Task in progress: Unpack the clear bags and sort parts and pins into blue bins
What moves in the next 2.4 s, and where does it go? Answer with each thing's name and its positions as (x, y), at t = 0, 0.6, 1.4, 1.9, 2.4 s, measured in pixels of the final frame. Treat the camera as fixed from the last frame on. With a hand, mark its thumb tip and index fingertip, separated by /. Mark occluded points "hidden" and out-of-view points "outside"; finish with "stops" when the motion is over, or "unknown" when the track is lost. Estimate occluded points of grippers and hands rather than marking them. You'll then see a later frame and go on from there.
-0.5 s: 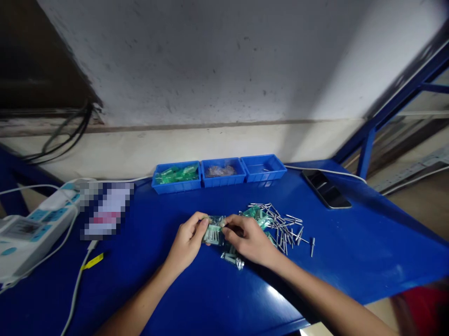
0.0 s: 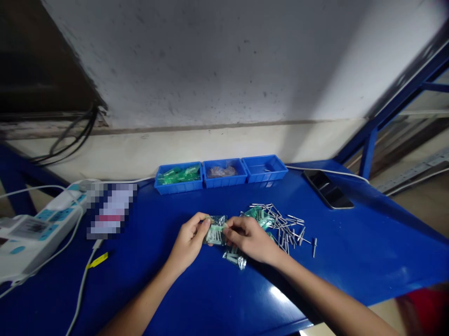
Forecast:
clear bag of green parts: (216, 231) (218, 230) (228, 217) (218, 219) (213, 223)
right hand: (224, 231)/(226, 237) (225, 225)/(227, 226) (233, 222)/(233, 218) (230, 223)/(221, 225) (226, 231)/(212, 226)

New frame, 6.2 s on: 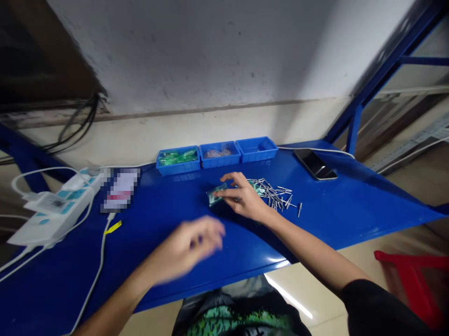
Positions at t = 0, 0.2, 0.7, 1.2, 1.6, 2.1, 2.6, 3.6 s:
clear bag of green parts: (217, 195) (218, 194) (215, 192) (227, 188) (211, 182) (216, 186) (210, 184) (207, 186)
right hand: (225, 196)/(213, 196) (225, 196)/(213, 199) (222, 185)/(218, 183) (230, 189)/(223, 189) (226, 192)/(216, 190) (223, 188)/(216, 185) (219, 193)/(213, 192) (222, 192)/(216, 185)

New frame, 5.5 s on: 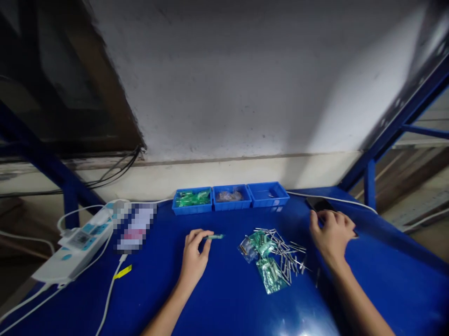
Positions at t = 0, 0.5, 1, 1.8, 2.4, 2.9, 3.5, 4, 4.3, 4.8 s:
clear bag of green parts: (214, 237) (217, 239) (216, 237) (214, 234) (217, 235) (203, 194) hidden hidden hidden hidden
left hand: (209, 238)/(213, 234) (210, 239)/(215, 235) (208, 240)/(215, 237) (205, 234)/(202, 222) (214, 242)/(220, 241) (204, 198)/(208, 199) (206, 201)/(206, 195) (249, 237)/(246, 229) (245, 248)/(243, 232) (250, 279)/(246, 242)

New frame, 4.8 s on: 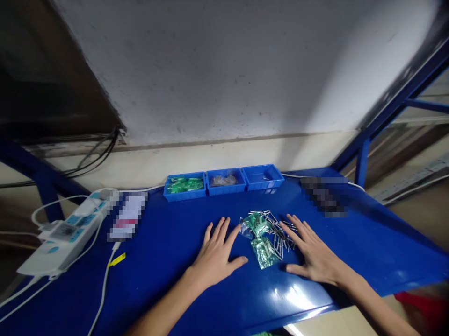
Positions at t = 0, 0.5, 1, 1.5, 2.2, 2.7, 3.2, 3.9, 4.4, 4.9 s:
clear bag of green parts: (263, 252) (230, 229) (228, 235) (230, 244) (230, 244) (230, 244) (230, 244) (230, 244) (230, 244) (224, 249)
clear bag of green parts: (257, 225) (227, 214) (225, 221) stops
clear bag of brown parts: (246, 228) (230, 228) (214, 228) (207, 217) (217, 231) (217, 231) (215, 234) (218, 229) (376, 180) hidden
pile of metal pins: (281, 235) (252, 243) (244, 246) (241, 231) stops
left hand: (244, 258)/(240, 225) (223, 236)/(225, 217) (211, 228)/(216, 218) (199, 221)/(202, 211) (212, 231)/(219, 234) (212, 237)/(218, 238) (205, 225)/(214, 236) (220, 242)/(226, 240) (224, 248)/(225, 226) (219, 241)/(215, 237)
right hand: (285, 267)/(280, 223) (226, 247)/(220, 213) (224, 240)/(218, 219) (225, 227)/(222, 213) (226, 233)/(226, 239) (223, 234)/(221, 233) (225, 238)/(221, 242) (224, 231)/(224, 220) (369, 197)/(393, 200) (234, 210)/(233, 208)

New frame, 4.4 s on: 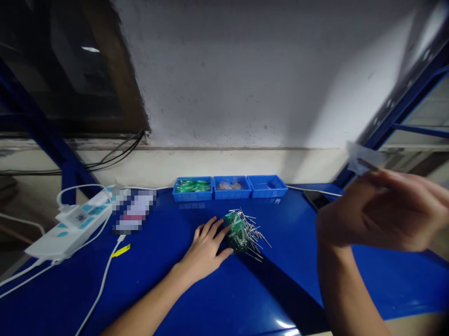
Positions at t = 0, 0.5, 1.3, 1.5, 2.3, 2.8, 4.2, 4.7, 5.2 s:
clear bag of green parts: (236, 239) (231, 242) (225, 222) (229, 220) (227, 230) (227, 219) (223, 220) (223, 212) (232, 214)
left hand: (230, 248)/(231, 227) (225, 240)/(221, 236) (212, 226)/(220, 232) (210, 220)/(210, 207) (215, 227)/(223, 221) (214, 226)/(220, 224) (213, 215)/(220, 226) (213, 222)/(213, 217) (220, 230)/(224, 229)
right hand: (362, 176)/(378, 170) (241, 210)/(240, 209) (227, 225)/(226, 222) (230, 220)/(232, 219) (228, 220)/(227, 212) (234, 226)/(234, 232) (229, 230)/(223, 229) (233, 218)/(228, 221) (231, 217)/(233, 217)

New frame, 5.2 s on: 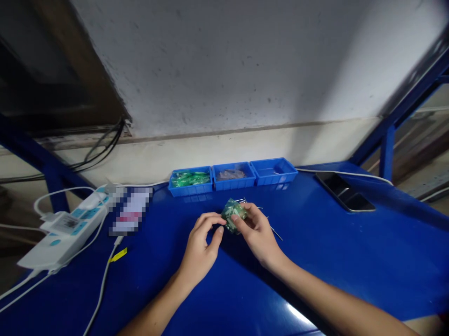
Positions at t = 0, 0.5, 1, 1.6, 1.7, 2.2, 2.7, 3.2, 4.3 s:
clear bag of green parts: (232, 214) (220, 227) (225, 223) (225, 217) (220, 217) (223, 215) (224, 215) (218, 215) (217, 219)
left hand: (221, 227)/(226, 225) (218, 220)/(222, 220) (219, 231)/(228, 225) (218, 221)/(226, 224) (205, 212)/(221, 223) (216, 222)/(219, 217) (217, 222)/(221, 224) (214, 219)/(217, 217) (218, 221)/(219, 221)
right hand: (233, 213)/(235, 212) (235, 233)/(224, 230) (231, 214)/(227, 226) (235, 217)/(233, 216) (233, 224)/(228, 222) (230, 227)/(224, 222) (229, 223)/(220, 216) (231, 223)/(222, 221) (233, 232)/(219, 219)

